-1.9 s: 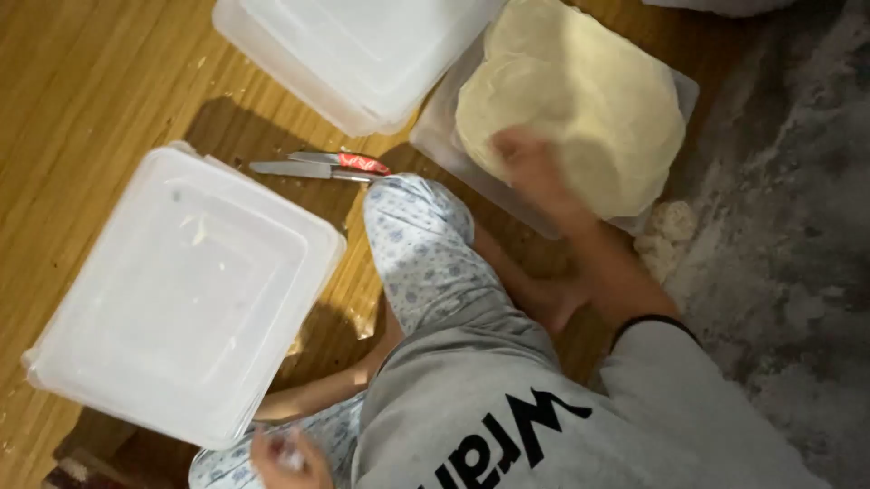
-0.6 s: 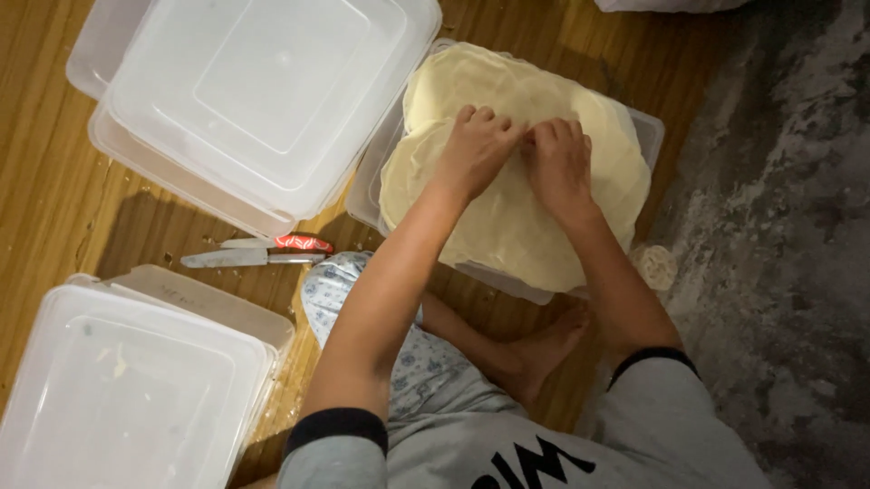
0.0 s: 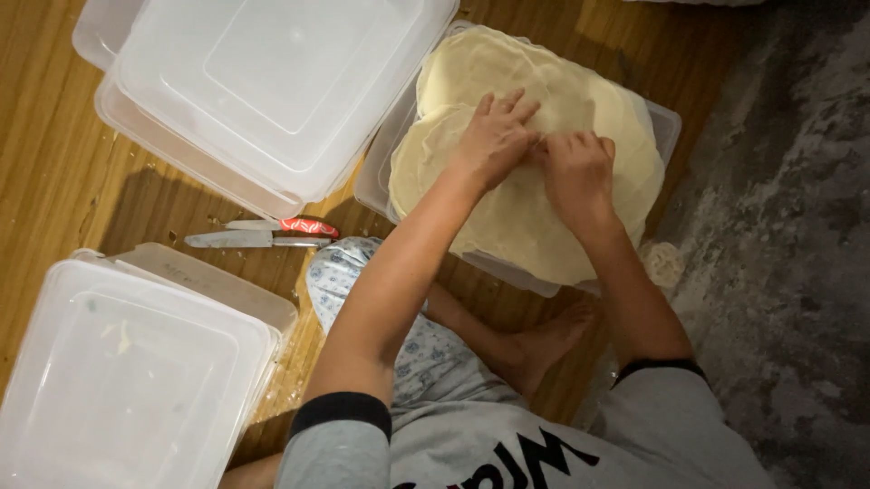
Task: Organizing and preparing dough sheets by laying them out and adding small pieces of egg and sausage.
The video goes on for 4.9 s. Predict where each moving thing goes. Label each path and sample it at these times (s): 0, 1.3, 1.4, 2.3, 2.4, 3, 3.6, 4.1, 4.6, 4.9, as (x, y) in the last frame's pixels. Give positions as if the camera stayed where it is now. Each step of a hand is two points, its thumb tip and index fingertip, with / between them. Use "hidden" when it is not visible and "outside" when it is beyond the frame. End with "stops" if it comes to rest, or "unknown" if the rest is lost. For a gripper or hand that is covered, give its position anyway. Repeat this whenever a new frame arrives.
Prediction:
thin pale dough sheet: (517, 201) (485, 196) (480, 200) (336, 376) (323, 413) outside outside outside outside outside
left hand: (540, 155)/(535, 142) (491, 220)/(491, 215) (480, 221)/(483, 218) (267, 390)/(280, 360) (234, 431)/(260, 410) outside outside outside outside outside
right hand: (537, 151)/(543, 152) (480, 246)/(494, 230) (481, 250)/(506, 218) (344, 318)/(344, 322) (303, 343)/(312, 352) outside outside outside outside outside

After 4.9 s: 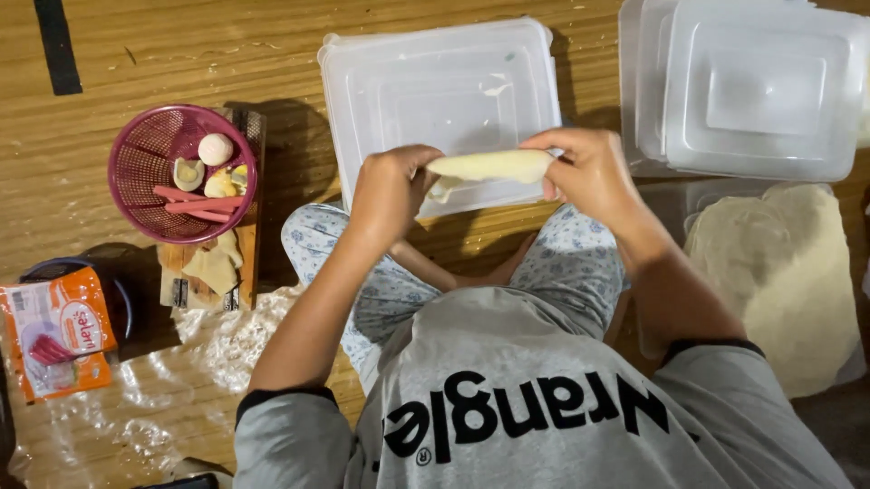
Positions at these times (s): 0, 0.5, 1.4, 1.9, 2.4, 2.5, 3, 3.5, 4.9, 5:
thin pale dough sheet: (487, 168) (471, 83) (454, 151) (467, 148) stops
left hand: (439, 170)/(447, 168) (419, 113)/(424, 99) (435, 226)/(422, 180) (415, 131)/(408, 124) (462, 127)/(473, 113) (539, 138)/(540, 140) (727, 252)/(734, 197) (746, 291)/(734, 249) (747, 262)/(732, 264) (752, 261)/(732, 268)
right hand: (543, 162)/(524, 142) (521, 89)/(510, 79) (490, 208)/(478, 181) (504, 228)/(501, 219) (772, 275)/(773, 271) (805, 261)/(810, 256) (739, 205)/(747, 217) (711, 215)/(737, 228) (750, 223)/(756, 216) (734, 214)/(753, 216)

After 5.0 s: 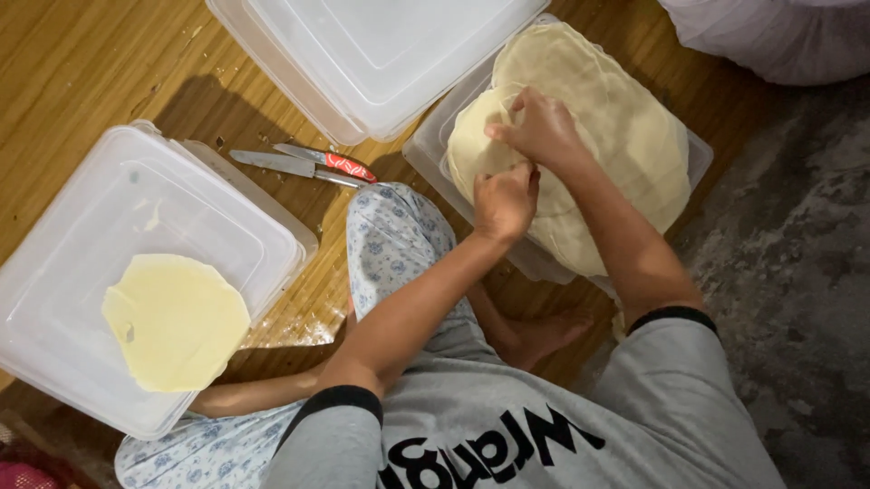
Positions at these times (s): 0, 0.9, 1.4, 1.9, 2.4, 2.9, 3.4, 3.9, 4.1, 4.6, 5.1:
thin pale dough sheet: (555, 187) (575, 169) (618, 212) (508, 211) (235, 251) (223, 327) (207, 341) (145, 377) (110, 365) (148, 248) (224, 246)
left hand: (538, 171)/(531, 186) (565, 212)/(566, 219) (622, 256)/(617, 254) (524, 205)/(501, 228) (147, 253)/(175, 245) (160, 399)/(178, 399) (222, 367)/(157, 304) (85, 431)/(61, 429) (55, 416)/(9, 415) (108, 299)/(74, 303) (225, 307)/(216, 296)
right hand: (494, 134)/(515, 116) (614, 174)/(616, 178) (690, 217)/(695, 222) (551, 126)/(555, 160) (293, 237)/(256, 284) (231, 214)/(233, 230) (143, 308)/(200, 326) (159, 327)/(152, 339) (158, 305)/(64, 308) (187, 198)/(172, 206) (287, 236)/(261, 240)

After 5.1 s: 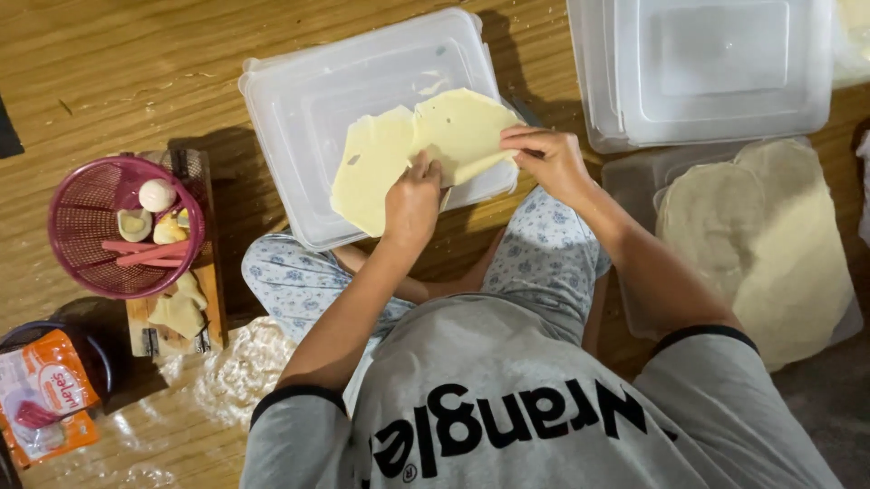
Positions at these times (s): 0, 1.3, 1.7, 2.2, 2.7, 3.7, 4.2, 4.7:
thin pale dough sheet: (462, 134) (479, 168) (487, 172) (495, 154) stops
thin pale dough sheet: hidden hidden hidden (731, 240) (731, 240) (758, 239) (764, 237) (749, 262)
left hand: (432, 176)/(435, 164) (458, 107)/(457, 106) (472, 115)/(452, 100) (624, 162)/(613, 169) (757, 217)/(770, 179) (773, 212)/(804, 207) (776, 233)/(757, 236) (706, 248)/(707, 246)
right hand: (515, 158)/(502, 146) (502, 110)/(510, 105) (510, 107)/(524, 93) (778, 220)/(778, 214) (781, 203)/(795, 193) (780, 236)/(782, 241) (752, 241)/(763, 236) (763, 290)/(754, 274)

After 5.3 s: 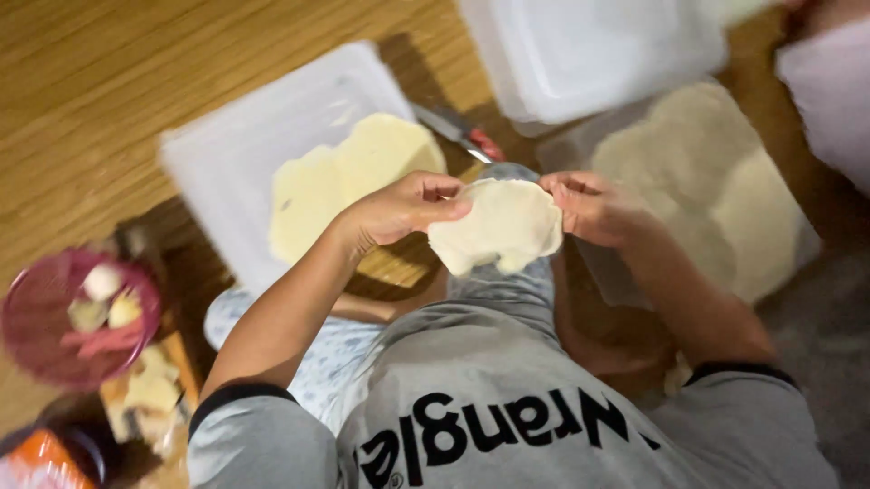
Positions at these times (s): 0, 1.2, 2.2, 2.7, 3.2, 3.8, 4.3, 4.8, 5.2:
thin pale dough sheet: (496, 224) (228, 229) (250, 228) (259, 215) stops
left hand: (469, 208)/(468, 209) (166, 261)/(161, 250) (265, 288)/(238, 263) (294, 279)/(244, 258) (487, 242)/(502, 215) (506, 240)/(520, 220) (551, 206)/(566, 190) (625, 170)/(639, 161) (694, 124)/(713, 118)
right hand: (558, 187)/(537, 192) (231, 208)/(209, 196) (282, 242)/(260, 237) (453, 205)/(447, 189) (728, 163)/(728, 160) (719, 146)/(715, 148) (721, 149)/(720, 149) (708, 142)/(719, 138) (709, 125)/(707, 137)

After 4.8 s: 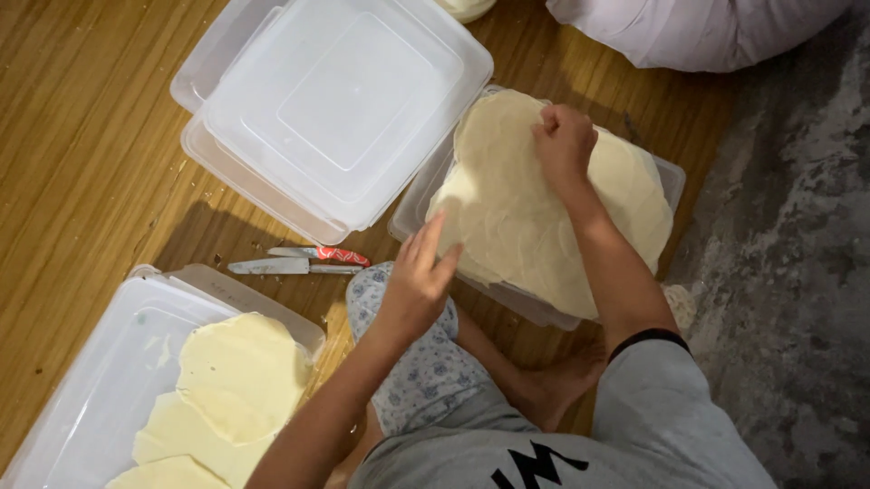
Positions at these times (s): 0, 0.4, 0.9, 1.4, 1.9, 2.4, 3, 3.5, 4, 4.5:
thin pale dough sheet: (510, 149) (514, 154) (524, 130) (519, 149) (524, 152) (513, 169) (509, 193) (476, 243) (398, 371) (317, 428)
left hand: (455, 256)/(460, 240) (513, 123)/(526, 107) (510, 137)/(505, 136) (510, 152)/(498, 151) (510, 146)/(502, 144) (497, 180)/(500, 172) (469, 185)/(474, 182) (452, 271)/(449, 267) (346, 404)/(338, 414) (280, 457)/(272, 464)
right hand: (538, 130)/(544, 123) (519, 131)/(527, 140) (525, 136)/(538, 127) (514, 163)/(517, 162) (537, 166)/(548, 145) (528, 180)/(539, 147) (519, 204)/(521, 199) (500, 270)/(495, 263) (413, 332)/(410, 343) (318, 437)/(335, 419)

